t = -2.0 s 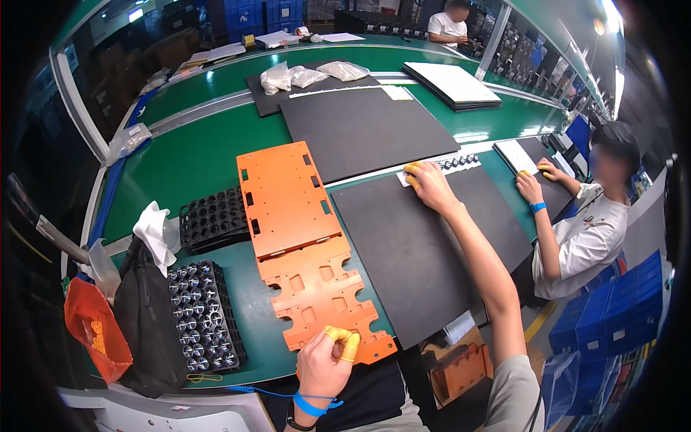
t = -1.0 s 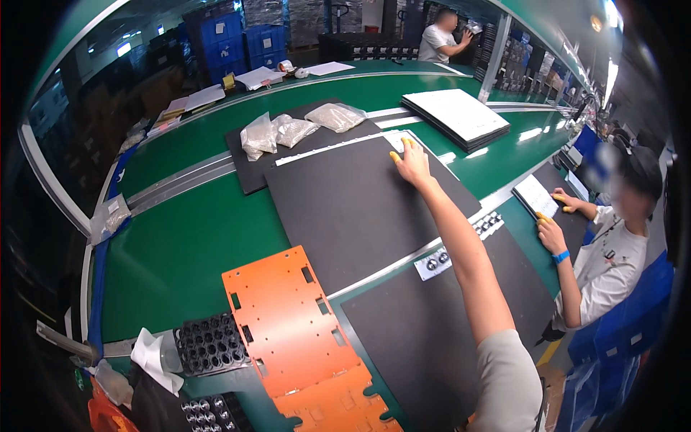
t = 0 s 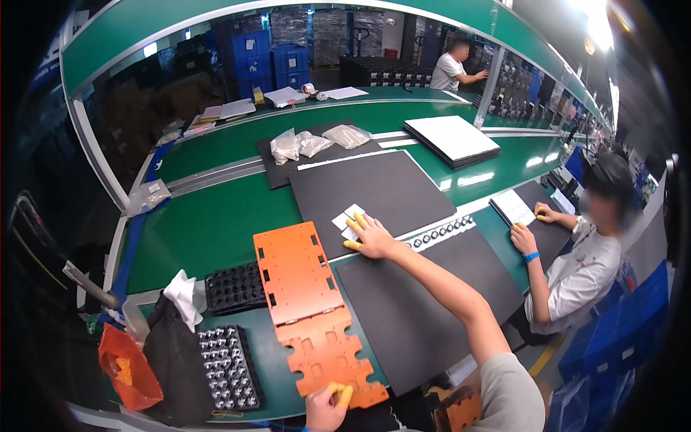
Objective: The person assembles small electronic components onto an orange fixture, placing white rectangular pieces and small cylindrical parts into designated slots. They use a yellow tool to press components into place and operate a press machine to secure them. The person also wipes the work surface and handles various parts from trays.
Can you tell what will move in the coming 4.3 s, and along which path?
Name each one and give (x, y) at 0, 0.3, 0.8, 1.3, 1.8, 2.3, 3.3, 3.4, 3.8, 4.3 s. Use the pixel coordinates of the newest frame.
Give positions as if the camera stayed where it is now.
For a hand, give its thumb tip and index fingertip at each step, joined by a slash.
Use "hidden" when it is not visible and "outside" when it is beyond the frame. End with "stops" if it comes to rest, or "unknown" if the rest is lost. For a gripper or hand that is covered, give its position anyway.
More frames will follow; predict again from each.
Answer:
stack of small white boards: (350, 220) (354, 252) (358, 294) (370, 302) (365, 302) (367, 304) (385, 296) (387, 296) (402, 291) (396, 290)
left hand: (350, 389)/(345, 391) (348, 382)/(341, 383) (355, 378)/(348, 377) (353, 376)/(346, 374) (351, 377)/(345, 375) stops
right hand: (347, 241)/(350, 219) (349, 274)/(354, 250) (354, 305)/(355, 272) (355, 302)/(358, 284) (358, 297)/(364, 279) (355, 301)/(363, 284) (375, 296)/(381, 292) (377, 294)/(382, 291) (388, 285)/(395, 283) (389, 270)/(395, 271)

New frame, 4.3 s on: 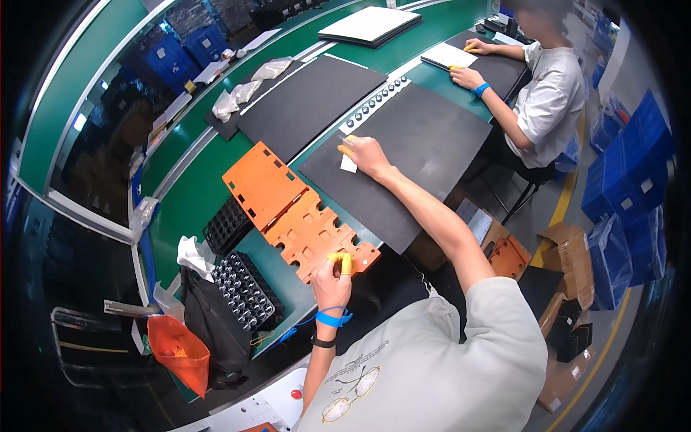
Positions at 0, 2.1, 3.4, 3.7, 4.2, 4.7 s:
stack of small white boards: (348, 157) (311, 261) stops
large black foam sheet: (308, 104) (307, 105) (308, 96) (311, 94) (326, 33) (553, 105)
left hand: (346, 260)/(343, 259) (296, 248)/(303, 238) (296, 250)/(302, 238) (292, 252)/(298, 241) stops
right hand: (343, 147)/(350, 147) (299, 144)/(298, 151) (305, 130)/(301, 129) (305, 134)/(300, 132) (329, 102)/(324, 101) (579, 202)/(571, 183)

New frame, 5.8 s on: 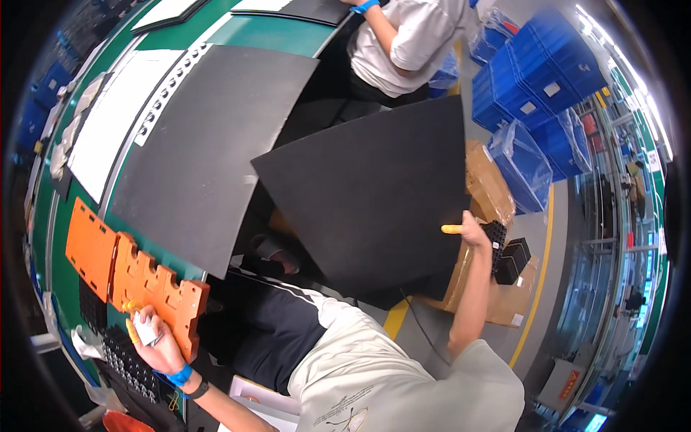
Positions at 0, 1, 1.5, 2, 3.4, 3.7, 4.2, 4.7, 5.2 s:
stack of small white boards: (147, 329) (149, 331) (151, 333) (153, 331) (157, 326) stops
large black foam sheet: (373, 200) (354, 270) (361, 268) (348, 274) hidden hidden hidden hidden hidden
left hand: (130, 324)/(128, 309) (127, 325)/(127, 310) (130, 329)/(129, 316) (131, 326)/(130, 312) (141, 325)/(139, 312) (154, 333)/(142, 312) (142, 324)/(147, 306) stops
right hand: (443, 227)/(444, 220) (380, 277)/(381, 273) (385, 274)/(391, 258) (371, 283)/(371, 276) (306, 255)/(298, 252) (210, 247)/(196, 250) (117, 195)/(101, 181) (113, 196)/(105, 180) (112, 191)/(106, 182)

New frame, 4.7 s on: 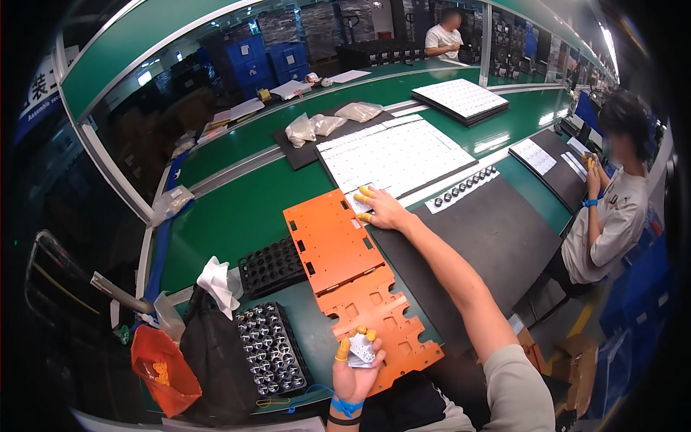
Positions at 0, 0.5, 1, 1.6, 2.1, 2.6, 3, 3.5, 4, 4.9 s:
stack of small white boards: (362, 350) (359, 349) (361, 346) (362, 346) (363, 345) (363, 346) (362, 342) stops
small white square board: (360, 201) (359, 200) (359, 193) (364, 193) (366, 192) (364, 193) (367, 266) hidden hidden hidden
left hand: (342, 339)/(358, 331) (339, 338)/(358, 331) (342, 334)/(359, 324) (343, 332)/(359, 323) (345, 330)/(360, 321) (347, 331)/(360, 324) (338, 328)/(359, 313) (345, 318)/(359, 306) (340, 317)/(354, 305) (341, 322)/(355, 308)
right hand: (358, 216)/(356, 196) (359, 211)/(356, 198) (365, 198)/(364, 189) (374, 209)/(374, 201) (376, 208)/(376, 201) (372, 196)/(376, 196) (371, 275)/(363, 266) (358, 357)/(348, 332) (280, 334)/(288, 318) (331, 331)/(336, 312)

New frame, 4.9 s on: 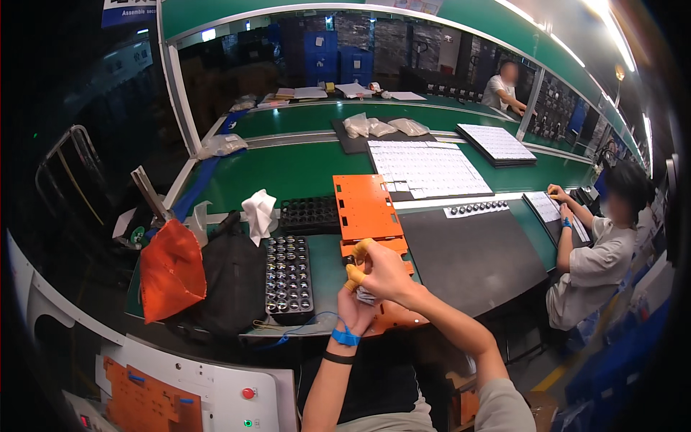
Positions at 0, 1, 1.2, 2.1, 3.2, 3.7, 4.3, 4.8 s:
stack of small white boards: (367, 295) (372, 302) (375, 301) (361, 318) (369, 330) (370, 333) (372, 332) (372, 326)
small white square board: hidden (366, 281) (378, 281) (369, 305) (387, 317) (388, 322) (391, 320) (388, 316)
small black cylindrical reflector: (350, 260) (379, 278) (386, 277) (409, 314) (396, 317) (397, 323) (399, 321) (399, 318)
left hand: (353, 274)/(368, 266) (364, 277)/(381, 273) (368, 277)/(383, 270) (361, 307)/(368, 288) (399, 332)/(382, 300) (405, 336)/(388, 304) (405, 332)/(391, 303) (397, 325)/(387, 301)
right hand: (350, 269)/(358, 256) (384, 285)/(383, 270) (389, 284)/(388, 269) (412, 321)/(408, 303) (403, 327)/(399, 304) (404, 333)/(399, 313) stops

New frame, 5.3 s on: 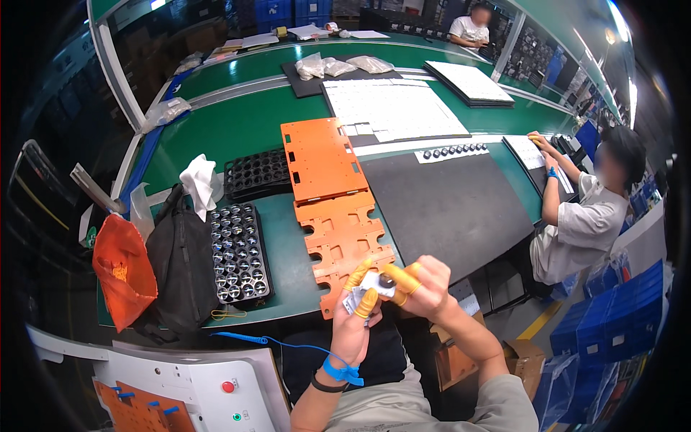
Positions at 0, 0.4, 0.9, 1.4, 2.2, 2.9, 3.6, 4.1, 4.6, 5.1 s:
stack of small white boards: (354, 302) (341, 290) (337, 294) (339, 290) (338, 287) (327, 291) (309, 322) (299, 326) (304, 336) (308, 342)
small white square board: (377, 284) (390, 215) (369, 215) stops
small black cylindrical reflector: hidden hidden hidden hidden hidden hidden (312, 297) (338, 296) (334, 306) (335, 308)
left hand: (369, 291)/(370, 272) (354, 279)/(356, 264) (343, 279)/(351, 264) (336, 292)/(342, 264) (314, 269)/(338, 263) (303, 270)/(323, 268) (299, 311)/(307, 285) (328, 326)/(299, 285) (344, 325)/(309, 294) (349, 330)/(314, 299)
right hand: (386, 280)/(390, 263) (395, 212)/(404, 215) (368, 212)/(392, 224) (371, 213)/(392, 222) (261, 232)/(266, 221) (244, 230)/(251, 221) (317, 309)/(319, 283) (346, 306)/(335, 287) (346, 315)/(340, 296) (347, 315)/(337, 295)

